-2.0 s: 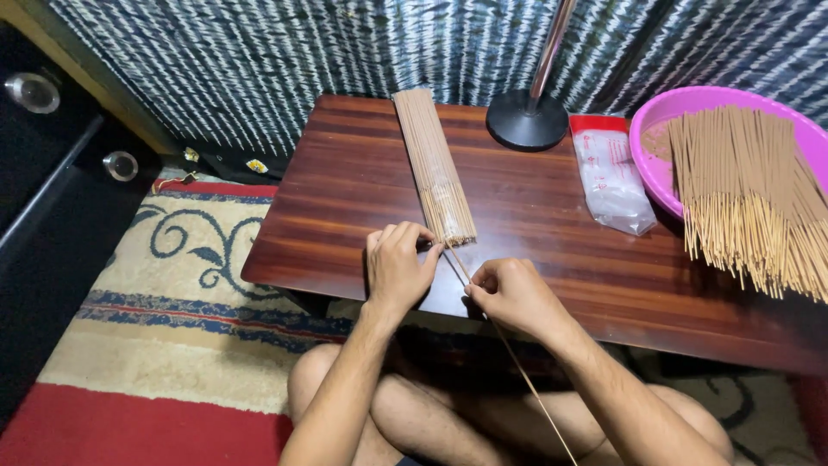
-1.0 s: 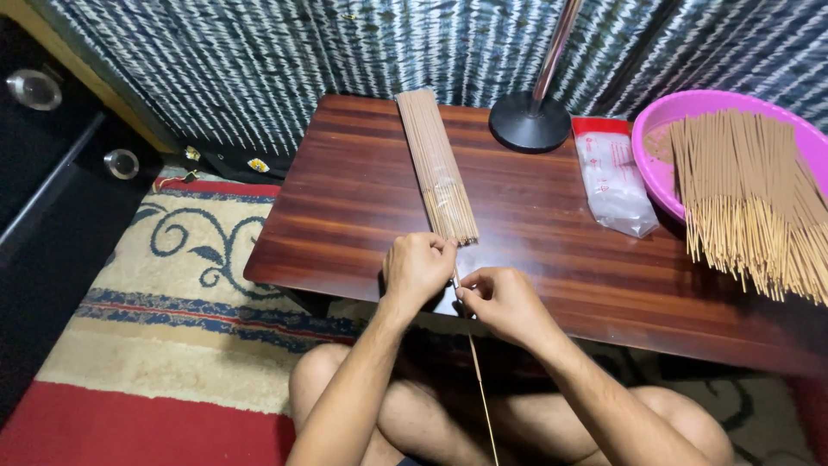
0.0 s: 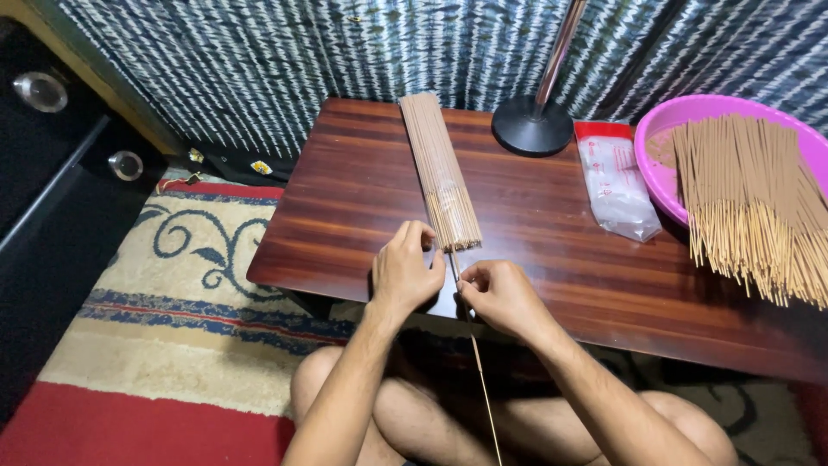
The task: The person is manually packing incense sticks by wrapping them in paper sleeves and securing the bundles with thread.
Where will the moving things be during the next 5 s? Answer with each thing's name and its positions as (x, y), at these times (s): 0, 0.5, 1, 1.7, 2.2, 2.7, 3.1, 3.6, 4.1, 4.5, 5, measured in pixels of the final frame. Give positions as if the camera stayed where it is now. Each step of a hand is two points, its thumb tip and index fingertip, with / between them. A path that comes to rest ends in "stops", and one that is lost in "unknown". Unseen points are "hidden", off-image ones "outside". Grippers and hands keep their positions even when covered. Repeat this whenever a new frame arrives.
single incense stick: (476, 352) (475, 334) (481, 332) (517, 352) (506, 333) (507, 332) (506, 328) (506, 327) (502, 326) (496, 312) (500, 296)
left hand: (438, 256)/(430, 238) (440, 256)/(436, 248) (451, 253)/(440, 251) (458, 246)/(455, 232) (460, 245)/(456, 234) (459, 246)/(456, 235) (458, 245)/(454, 236) (458, 245)/(454, 239) (468, 252)/(458, 257) (479, 242)/(472, 262) (460, 199)/(465, 163)
right hand: (462, 291)/(463, 287) (462, 269)/(464, 270) (467, 269)/(468, 268) (502, 301)/(501, 303) (491, 273)/(490, 276) (490, 272)/(491, 274) (488, 267)/(491, 270) (491, 263)/(492, 268) (491, 261)/(489, 265) (487, 251)/(484, 254) (481, 256)/(497, 258)

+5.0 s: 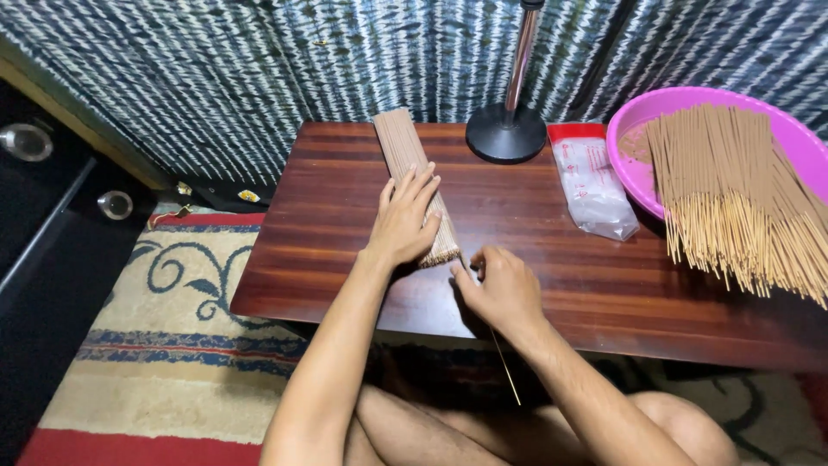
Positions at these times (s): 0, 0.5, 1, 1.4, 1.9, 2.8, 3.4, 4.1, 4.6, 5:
single incense stick: (483, 308) (464, 287) (454, 253) (454, 268) (447, 259) hidden hidden hidden hidden hidden
right hand: (459, 270)/(477, 271) (452, 258)/(463, 273) (452, 255)/(469, 267) (461, 292)/(480, 303) (457, 300)/(476, 313) (445, 276)/(459, 284) (449, 283)/(468, 276) stops

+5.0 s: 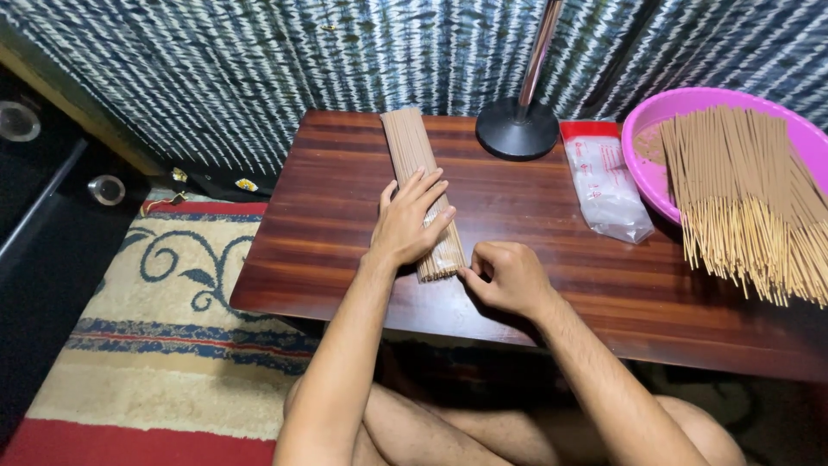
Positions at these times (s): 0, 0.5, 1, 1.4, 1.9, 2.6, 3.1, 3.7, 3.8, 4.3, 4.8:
single incense stick: hidden hidden hidden hidden hidden hidden hidden hidden hidden (746, 194) (705, 219)
left hand: (452, 211)/(446, 186) (452, 211)/(446, 186) (452, 210)/(445, 186) (452, 210)/(446, 186) (451, 210)/(445, 185) (452, 211)/(445, 186) (451, 216)/(444, 188) (628, 251)/(629, 220) (650, 263)/(651, 232) (611, 266)/(614, 237) (577, 259)/(573, 240)
right hand: (465, 277)/(484, 277) (466, 277)/(486, 275) (465, 272)/(486, 276) (454, 277)/(485, 270) (442, 282)/(481, 272) (432, 281)/(475, 267) (474, 268)/(507, 266) (766, 231)/(765, 241) (771, 233)/(762, 246) (765, 225)/(763, 237) (725, 230)/(710, 242)

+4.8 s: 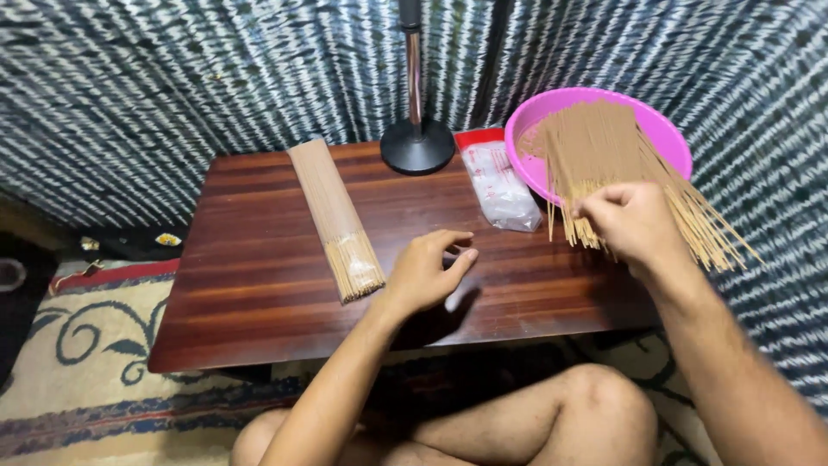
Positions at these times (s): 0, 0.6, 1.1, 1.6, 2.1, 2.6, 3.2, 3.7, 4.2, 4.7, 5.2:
single incense stick: (569, 201) (311, 252) (367, 286) (440, 314) (459, 360) (458, 361) (429, 359) (416, 331) (397, 304) (394, 299) (377, 288)
left hand: (470, 257)/(467, 240) (336, 255)/(340, 242) (292, 261)/(302, 245) (375, 297)/(350, 256) (369, 278)/(354, 252) (368, 279)/(351, 259) (378, 271)/(384, 281) (382, 273)/(385, 285) (351, 237)/(346, 225) (350, 233)/(346, 208) (353, 236)/(345, 210)
right hand: (586, 207)/(577, 219) (387, 301)/(387, 275) (395, 296)/(394, 297) (402, 288)/(404, 287) (413, 307)/(421, 310) (413, 310)/(421, 314) (406, 317)/(406, 310) (400, 303)/(399, 297) (377, 276)/(383, 272) (394, 293)/(400, 300) (391, 304)/(400, 312)

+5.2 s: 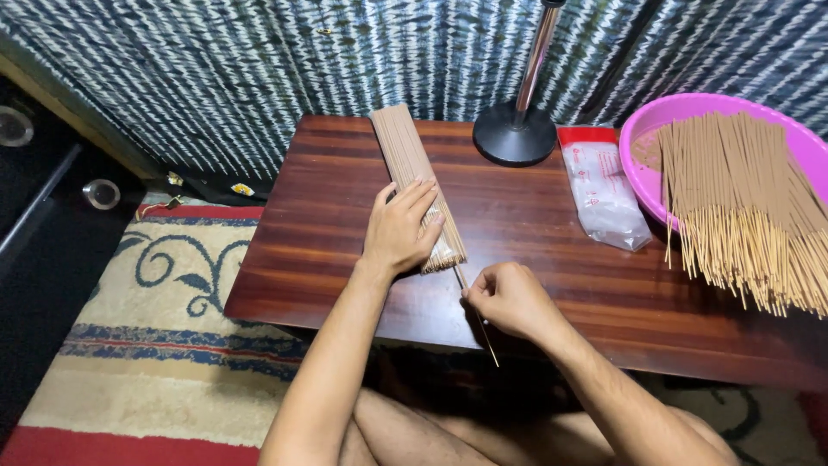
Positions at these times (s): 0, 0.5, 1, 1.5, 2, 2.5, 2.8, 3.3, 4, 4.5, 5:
single incense stick: (459, 277) (450, 265) (450, 260) (447, 275) hidden hidden hidden hidden hidden hidden hidden
right hand: (472, 297)/(479, 307) (459, 292)/(469, 300) (456, 267)/(460, 277) (461, 309)/(455, 292) (464, 277)/(469, 263) (451, 275)/(464, 221) (450, 274)/(465, 220) (455, 277)/(466, 225) (453, 276)/(467, 227) (451, 272)/(472, 223) (444, 275)/(467, 225)

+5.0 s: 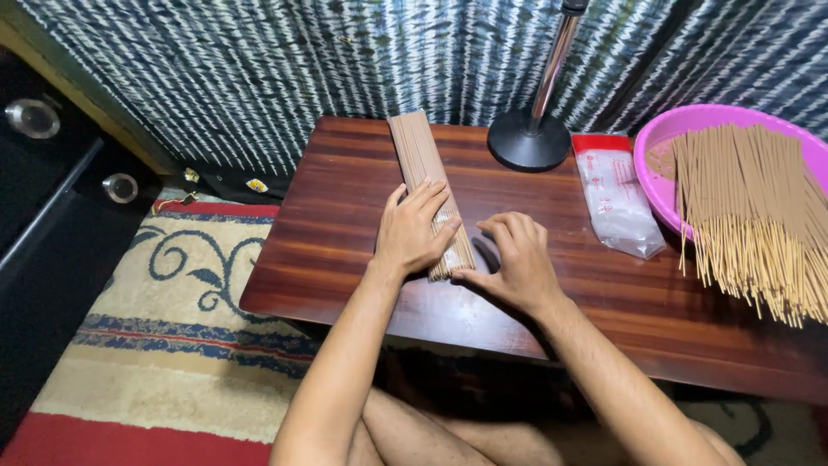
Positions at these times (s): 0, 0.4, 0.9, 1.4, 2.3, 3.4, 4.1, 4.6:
single incense stick: hidden hidden hidden hidden hidden (443, 226) (516, 304) (546, 343)
left hand: (459, 221)/(448, 193) (459, 221)/(448, 192) (453, 213)/(447, 193) (453, 214)/(447, 193) (560, 249)/(564, 230) (471, 230)/(464, 215) (467, 234)/(470, 219) (462, 267)/(461, 240)
right hand: (454, 276)/(478, 227) (443, 274)/(463, 220) (431, 279)/(463, 210) (444, 280)/(475, 216) (678, 239)/(697, 247) (472, 273)/(476, 253) (487, 270)/(480, 263) (507, 291)/(508, 287)

